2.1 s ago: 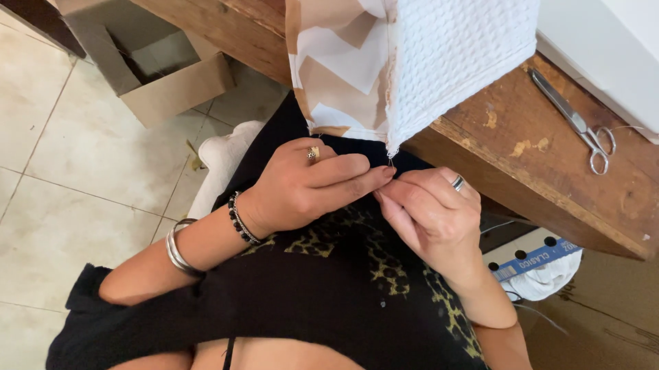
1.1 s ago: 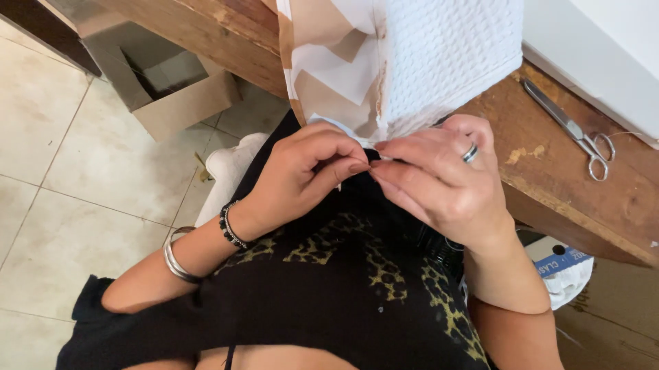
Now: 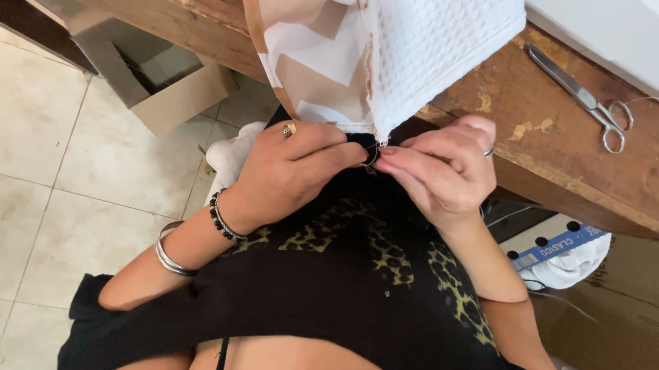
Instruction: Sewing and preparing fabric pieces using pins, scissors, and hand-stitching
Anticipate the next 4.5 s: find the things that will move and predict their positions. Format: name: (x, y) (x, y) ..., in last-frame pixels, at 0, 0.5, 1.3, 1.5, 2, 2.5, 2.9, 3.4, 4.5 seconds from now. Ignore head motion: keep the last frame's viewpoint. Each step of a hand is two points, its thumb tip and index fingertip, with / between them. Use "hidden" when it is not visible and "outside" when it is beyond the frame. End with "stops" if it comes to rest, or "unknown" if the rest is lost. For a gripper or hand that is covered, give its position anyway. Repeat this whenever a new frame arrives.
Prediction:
left hand: (346, 152)/(361, 149) (347, 159)/(361, 153) (332, 142)/(335, 139) (329, 134)/(335, 129) (356, 166)/(369, 159) (359, 174)/(376, 167) (353, 166)/(358, 160) (355, 156)/(358, 155) (359, 171)/(361, 160)
right hand: (378, 160)/(387, 151) (358, 184)/(380, 158) (406, 162)/(418, 164) (413, 156)/(427, 161) (372, 176)/(385, 177) (374, 188)/(383, 181) (377, 161)/(379, 149) (379, 150)/(376, 164) (382, 166)/(389, 161)

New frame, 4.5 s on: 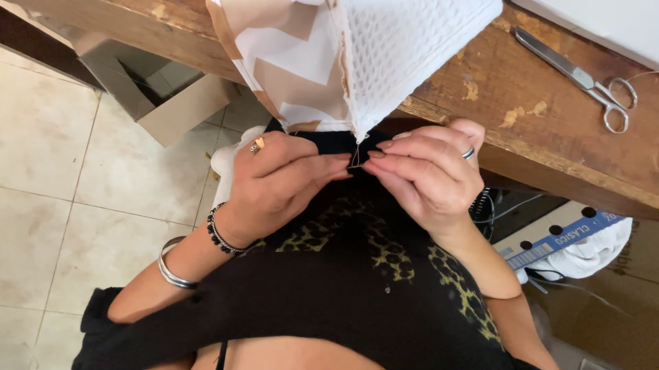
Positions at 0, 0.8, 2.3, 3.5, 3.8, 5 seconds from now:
white waffle and beige chevron fabric piece: (348, 53) (347, 48) (347, 62) (345, 59) (350, 40) (350, 40)
metal scissors: (582, 79) (582, 79) (588, 101) (432, 177) (427, 186) (486, 189)
left hand: (344, 170)/(344, 159) (346, 162)/(354, 160) (344, 161)/(363, 152) (343, 157)/(360, 162) (342, 160)/(361, 164) (348, 150)/(352, 144)
right hand: (366, 163)/(373, 157) (354, 176)/(368, 180) (600, 147)/(610, 128) (441, 233)/(456, 195) (441, 241)/(468, 203) (472, 236)/(492, 212)

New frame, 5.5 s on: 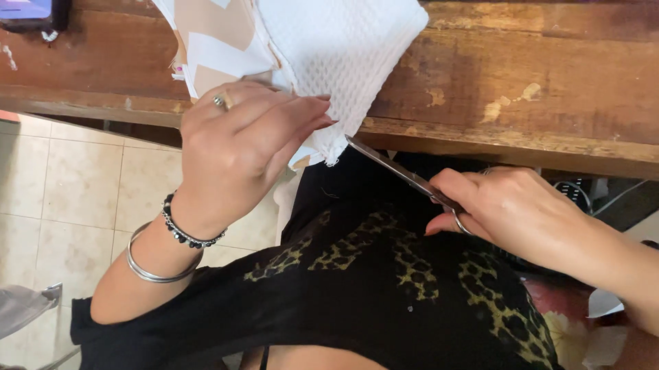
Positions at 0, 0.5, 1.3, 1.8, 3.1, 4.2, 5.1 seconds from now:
white waffle and beige chevron fabric piece: (299, 57) (298, 59) (286, 62) (293, 63) (300, 60) (285, 67) (278, 58)
metal scissors: (417, 183) (414, 183) (400, 173) (439, 183) (422, 176) (412, 186) (394, 176)
left hand: (332, 117)/(319, 103) (338, 134)/(326, 110) (320, 138)/(313, 128) (325, 100)/(328, 116) (325, 108)/(320, 130) (307, 112)/(314, 129) (305, 105)/(297, 112)
right hand: (432, 230)/(445, 195) (467, 231)/(432, 232) (448, 234)/(416, 221) (469, 239)/(445, 232) (492, 222)/(437, 226) (475, 209)/(449, 228) (395, 238)/(424, 190)

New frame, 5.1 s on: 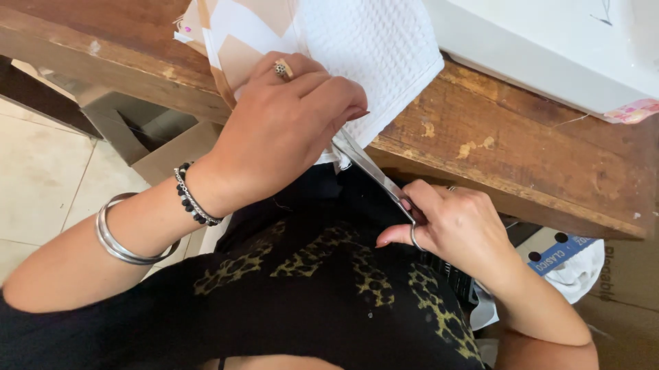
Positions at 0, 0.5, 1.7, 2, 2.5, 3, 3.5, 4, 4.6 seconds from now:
white waffle and beige chevron fabric piece: (319, 51) (317, 55) (328, 92) (332, 93) (332, 93) (338, 107) (341, 104) (349, 102) (342, 102)
metal scissors: (389, 186) (375, 180) (579, 146) (535, 128) (535, 128) (553, 145) (581, 148) (585, 152) (610, 152)
left hand: (355, 101)/(348, 106) (364, 107)/(352, 109) (267, 148)/(270, 159) (285, 154)/(289, 158) (272, 208)/(256, 204) (290, 187)/(300, 195) (292, 196)/(291, 186) (296, 198)/(302, 194) (293, 183)/(293, 195)
right hand: (381, 244)/(412, 203) (358, 218)/(402, 193) (602, 183)/(601, 143) (479, 179)/(479, 160) (492, 146)/(494, 148) (574, 169)/(564, 147) (598, 170)/(589, 150) (605, 202)/(605, 161) (585, 201)/(604, 175)

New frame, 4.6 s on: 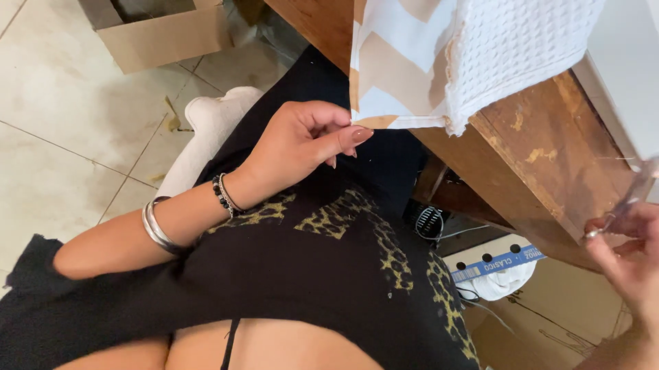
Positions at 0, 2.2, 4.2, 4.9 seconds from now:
white waffle and beige chevron fabric piece: (461, 58) outside outside outside
metal scissors: (630, 197) (600, 167) outside outside
left hand: (366, 133)/(355, 147) (422, 120)/(419, 123) unknown
right hand: (588, 233)/(617, 216) (618, 179)/(626, 158) outside outside

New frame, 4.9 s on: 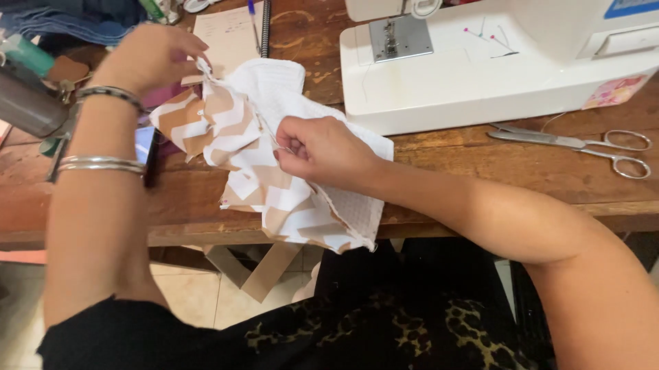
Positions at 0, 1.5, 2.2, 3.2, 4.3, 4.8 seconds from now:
white waffle and beige chevron fabric piece: (278, 154) (298, 128) (315, 166) (349, 172) (385, 199) (395, 202)
left hand: (198, 68)/(203, 60) outside/(173, 33) (390, 140)/(392, 134) (402, 212)/(401, 214) (405, 269)/(405, 264) (403, 281)/(402, 275)
right hand: (282, 158)/(291, 155) (409, 152)/(413, 147) (448, 140)/(437, 117) (420, 259)/(424, 251) (402, 289)/(397, 290) (423, 270)/(416, 267)

